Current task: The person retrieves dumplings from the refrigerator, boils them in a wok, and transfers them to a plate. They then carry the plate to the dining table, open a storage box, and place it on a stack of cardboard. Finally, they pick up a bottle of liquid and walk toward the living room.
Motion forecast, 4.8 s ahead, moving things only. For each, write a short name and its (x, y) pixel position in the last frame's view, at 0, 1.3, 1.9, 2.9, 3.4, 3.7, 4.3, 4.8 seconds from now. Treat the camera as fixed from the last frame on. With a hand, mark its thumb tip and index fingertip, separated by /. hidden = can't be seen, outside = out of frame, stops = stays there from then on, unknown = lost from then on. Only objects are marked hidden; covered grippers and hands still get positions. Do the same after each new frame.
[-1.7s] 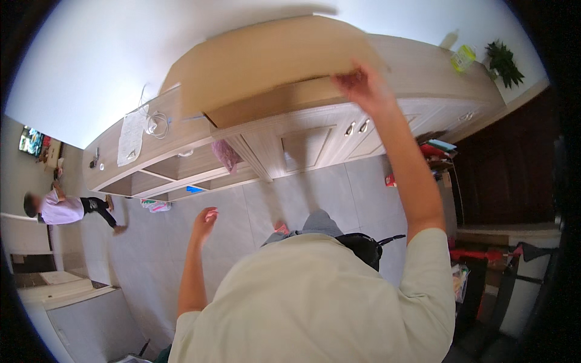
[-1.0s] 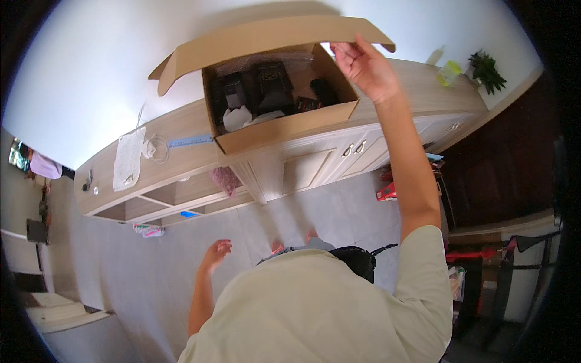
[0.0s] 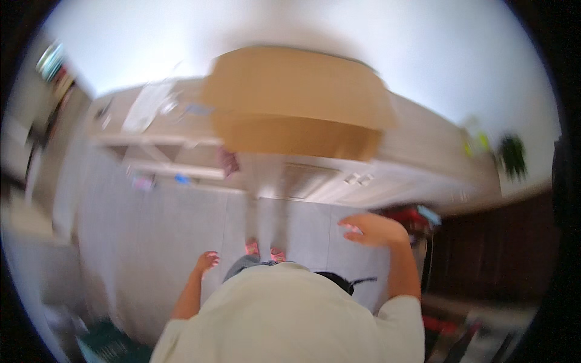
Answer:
clear plastic bottle with yellow-green label: (476, 142) (476, 142) (476, 142) (468, 143) (459, 125) (465, 144) (457, 152) (360, 243)
left hand: (214, 257)/(216, 254) outside/(165, 361) (458, 290)/(474, 286) (464, 153)/(465, 130) (454, 135)/(452, 116) (456, 155)/(454, 130) (409, 190)/(411, 174) (329, 280)/(323, 272)
right hand: (349, 236)/(344, 223) (350, 294)/(351, 282) (428, 239)/(425, 234) (460, 157)/(465, 151) (461, 163)/(461, 158) (459, 159)/(463, 140) (446, 160)/(458, 130) (368, 242)/(356, 218)

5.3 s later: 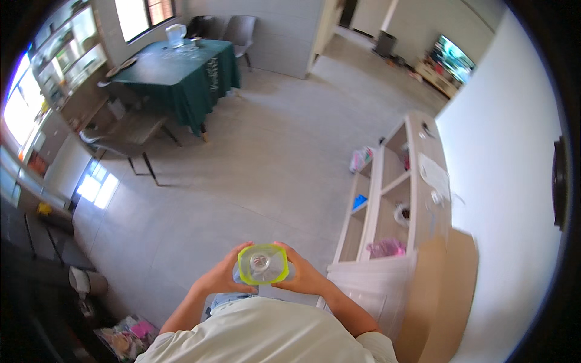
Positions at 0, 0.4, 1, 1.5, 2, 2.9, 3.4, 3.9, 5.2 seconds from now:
clear plastic bottle with yellow-green label: (262, 264) (252, 154) (324, 106) (316, 80) (301, 62) (341, 49) (362, 43) (389, 47) (437, 64)
small white bottle cap: (421, 135) (421, 135) (421, 144) (370, 90) (311, 50) (351, 48) (371, 41) (397, 46) (441, 66)
left hand: (256, 287)/(249, 243) (255, 181)/(243, 159) (321, 126)/(305, 109) (316, 101)/(299, 83) (303, 77)/(291, 62) (339, 59)/(335, 50) (358, 49)/(358, 44) (385, 50)/(386, 49) (434, 66)/(434, 64)
right hand: (273, 284)/(276, 242) (317, 176)/(315, 173) (416, 149)/(419, 141) (373, 89)/(372, 90) (315, 52)/(311, 51) (352, 52)/(351, 53) (371, 46)/(371, 45) (396, 50)/(396, 50) (439, 67)/(439, 68)

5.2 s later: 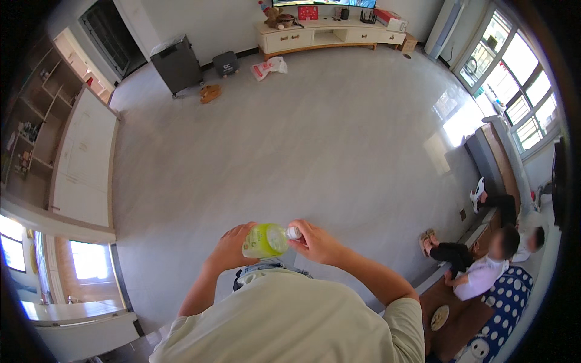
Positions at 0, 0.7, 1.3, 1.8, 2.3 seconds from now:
clear plastic bottle with yellow-green label: (266, 240) (410, 98) (432, 65) (457, 65) (466, 64)
small white bottle cap: (294, 233) (424, 104) hidden hidden hidden
left hand: (258, 258)/(258, 225) (404, 101)/(407, 89) (429, 67)/(431, 60) (454, 65)/(456, 61) (464, 63)/(465, 61)
right hand: (290, 240)/(296, 230) (425, 104)/(425, 107) (441, 72)/(444, 77) (464, 70)/(464, 74) (470, 68)/(471, 72)

